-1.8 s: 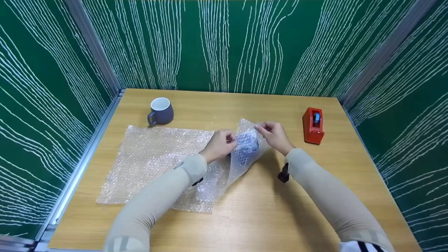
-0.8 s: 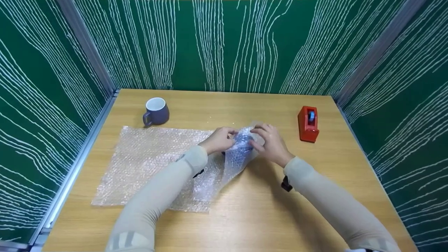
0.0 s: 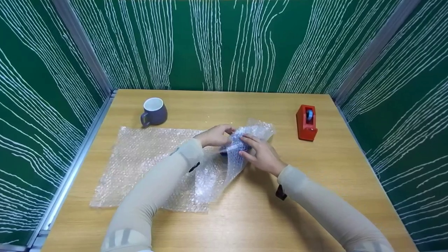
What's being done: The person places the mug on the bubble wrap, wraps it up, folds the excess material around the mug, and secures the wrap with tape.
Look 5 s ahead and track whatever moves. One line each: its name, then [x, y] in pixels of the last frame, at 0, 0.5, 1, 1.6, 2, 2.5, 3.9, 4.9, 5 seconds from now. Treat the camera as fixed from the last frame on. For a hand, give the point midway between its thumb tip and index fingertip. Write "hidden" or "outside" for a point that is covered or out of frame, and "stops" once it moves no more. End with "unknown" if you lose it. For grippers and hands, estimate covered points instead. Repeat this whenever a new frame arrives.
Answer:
clear bubble wrap sheet: [232, 160] [233, 160] [232, 161] [237, 165] [240, 167] stops
left hand: [242, 134] [244, 133] [245, 137] [248, 140] stops
right hand: [249, 144] [248, 148] [251, 153] [255, 151] [259, 140] [262, 132] [255, 132] [261, 126] [259, 125]

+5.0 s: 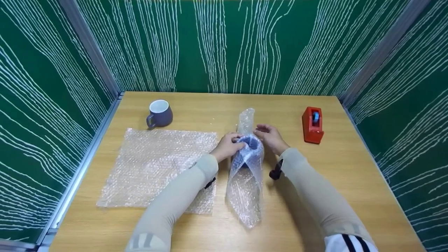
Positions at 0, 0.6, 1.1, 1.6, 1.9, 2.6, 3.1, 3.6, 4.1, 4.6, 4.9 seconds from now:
left hand: [254, 140] [255, 140] [251, 138] [248, 133] [249, 132] [251, 138] [254, 137] [252, 140] [252, 147] [254, 149] [254, 150]
right hand: [264, 127] [259, 128] [260, 129] [260, 134] [260, 135] [261, 137] [264, 134] [262, 136] [262, 139] [261, 145] [258, 146]

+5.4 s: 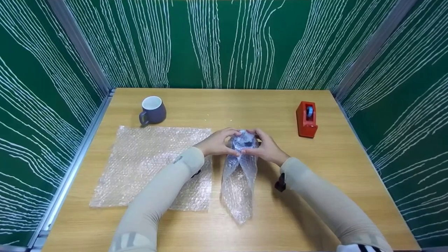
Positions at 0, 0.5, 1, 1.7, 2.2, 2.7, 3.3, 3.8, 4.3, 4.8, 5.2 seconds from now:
clear bubble wrap sheet: [239, 173] [238, 168] [239, 166] [239, 166] [238, 164] [239, 155] [239, 147] [240, 143] stops
left hand: [251, 143] [250, 137] [250, 137] [250, 136] [249, 136] [250, 136] [250, 136] [248, 135] [246, 133] unknown
right hand: [253, 140] [252, 134] [262, 145] [256, 175] [255, 176] [261, 163] [261, 148] [258, 136] [260, 137] [261, 135] [260, 133]

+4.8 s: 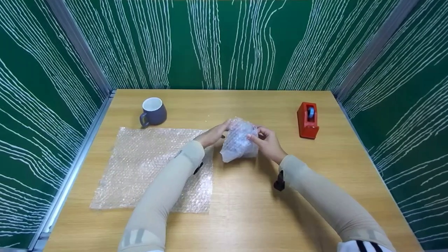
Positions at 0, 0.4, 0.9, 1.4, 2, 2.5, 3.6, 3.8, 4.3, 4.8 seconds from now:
right hand: [261, 137] [260, 135] [261, 132] [258, 127] [258, 130] [259, 133] [297, 114] [302, 113] [312, 113] [318, 117]

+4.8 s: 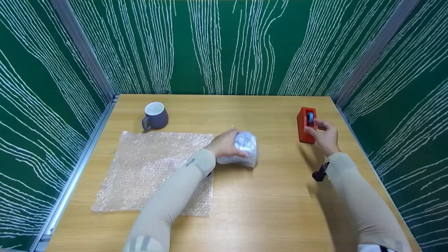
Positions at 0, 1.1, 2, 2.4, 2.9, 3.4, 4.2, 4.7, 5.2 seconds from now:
strip of clear tape: hidden hidden hidden hidden [314, 127] [314, 133] [314, 139] stops
right hand: [317, 121] [322, 125] [321, 124] [322, 126] [326, 128] [327, 135] [328, 142] [328, 140] [330, 139]

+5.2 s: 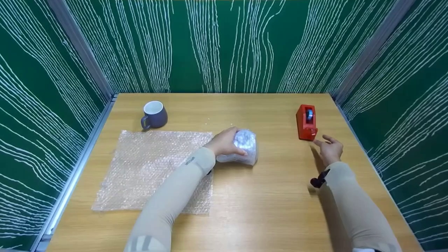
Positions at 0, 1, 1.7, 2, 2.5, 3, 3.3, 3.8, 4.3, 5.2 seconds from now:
strip of clear tape: [313, 136] [313, 132] [314, 133] [313, 134] [302, 128] [287, 126] [280, 127] [266, 130] [251, 135] [253, 133]
right hand: [329, 136] [322, 131] [323, 132] [320, 132] [310, 125] [297, 122] [289, 123] [274, 127] [259, 132] [261, 128]

